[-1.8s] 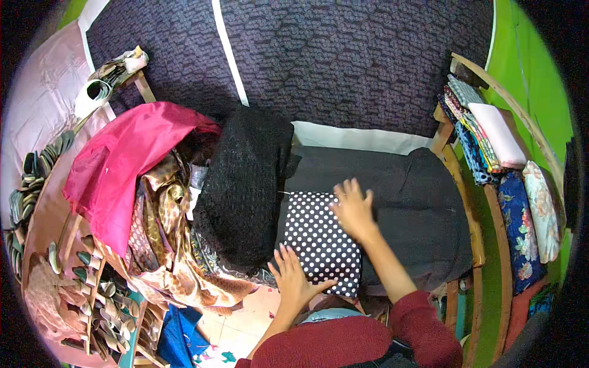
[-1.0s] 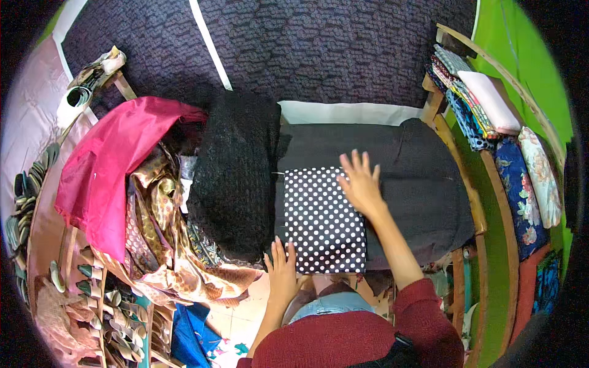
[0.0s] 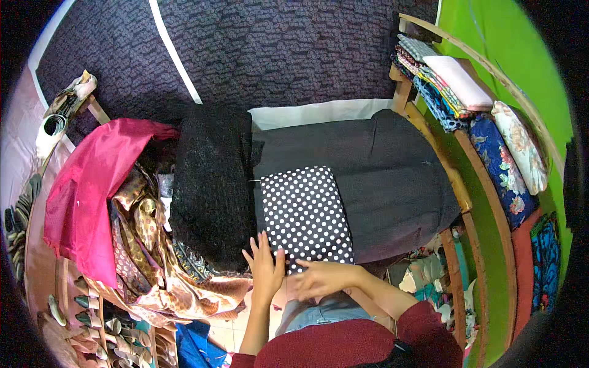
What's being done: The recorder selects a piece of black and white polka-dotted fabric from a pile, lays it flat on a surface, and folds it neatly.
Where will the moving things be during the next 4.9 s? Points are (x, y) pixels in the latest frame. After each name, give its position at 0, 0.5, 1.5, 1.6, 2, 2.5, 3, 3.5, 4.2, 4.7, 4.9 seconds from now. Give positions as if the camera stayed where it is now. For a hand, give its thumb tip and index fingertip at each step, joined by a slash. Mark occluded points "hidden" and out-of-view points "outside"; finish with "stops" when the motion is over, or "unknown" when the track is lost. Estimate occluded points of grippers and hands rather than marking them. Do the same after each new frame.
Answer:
folded black and white polka-dot fabric: (306, 219) (309, 220) (341, 211) (355, 213) (373, 223) (368, 214) (372, 225) (381, 237) (493, 275) (521, 302) (534, 303)
left hand: (280, 251)/(263, 234) (284, 236)/(261, 226) (306, 218)/(299, 208) (320, 216)/(311, 208) (339, 209)/(336, 213) (293, 196)/(284, 196) (341, 212)/(322, 199) (350, 213)/(351, 203) (474, 233)/(482, 237) (502, 263)/(509, 264) (516, 254)/(519, 241)
right hand: (303, 289)/(288, 273) (335, 207)/(339, 197) (363, 233)/(370, 188) (375, 231)/(382, 191) (389, 226)/(395, 209) (377, 227)/(392, 207) (379, 229)/(396, 205) (384, 253)/(412, 221) (480, 347)/(481, 315) (488, 348)/(499, 336) (514, 346)/(521, 335)

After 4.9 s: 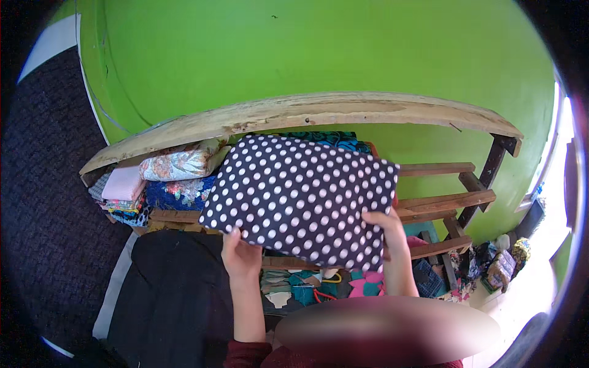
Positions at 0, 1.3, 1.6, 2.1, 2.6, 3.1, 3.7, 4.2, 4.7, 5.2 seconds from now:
folded black and white polka-dot fabric: (303, 200) (310, 215) (290, 220) (291, 235) (296, 289) (300, 277) (303, 213) (314, 148) (309, 152) (306, 152)
left hand: (229, 227)/(234, 209) (253, 248)/(247, 224) (236, 262)/(234, 242) (236, 299)/(204, 252) (282, 292)/(265, 226) (275, 259)/(266, 246) (252, 163)/(252, 167) (245, 156)/(258, 158) (246, 130)/(247, 121) (259, 141)/(252, 127)
right hand: (364, 215)/(362, 198) (368, 196)/(357, 182) (395, 233)/(344, 212) (327, 251)/(334, 232) (306, 289)/(292, 252) (344, 282)/(335, 251) (365, 189)/(372, 164) (381, 141)/(376, 139) (341, 100)/(341, 96) (338, 119)/(337, 106)

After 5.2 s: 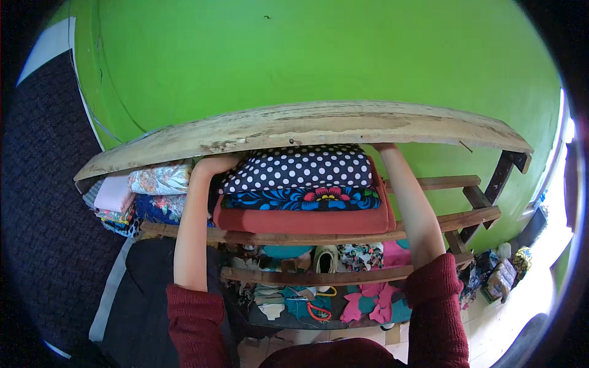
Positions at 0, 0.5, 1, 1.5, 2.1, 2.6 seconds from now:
folded black and white polka-dot fabric: (298, 166) (305, 182) (302, 174) (300, 170) (293, 168) (293, 168)
left hand: (248, 153)/(242, 137) (281, 160)/(265, 144) (282, 153)/(269, 134) (287, 200)/(298, 163) (278, 208)/(258, 167) (227, 306)/(202, 284)
right hand: (332, 130)/(333, 115) (300, 160)/(308, 138) (307, 155)/(308, 138) (345, 191)/(317, 161) (332, 209)/(326, 173) (228, 303)/(210, 280)

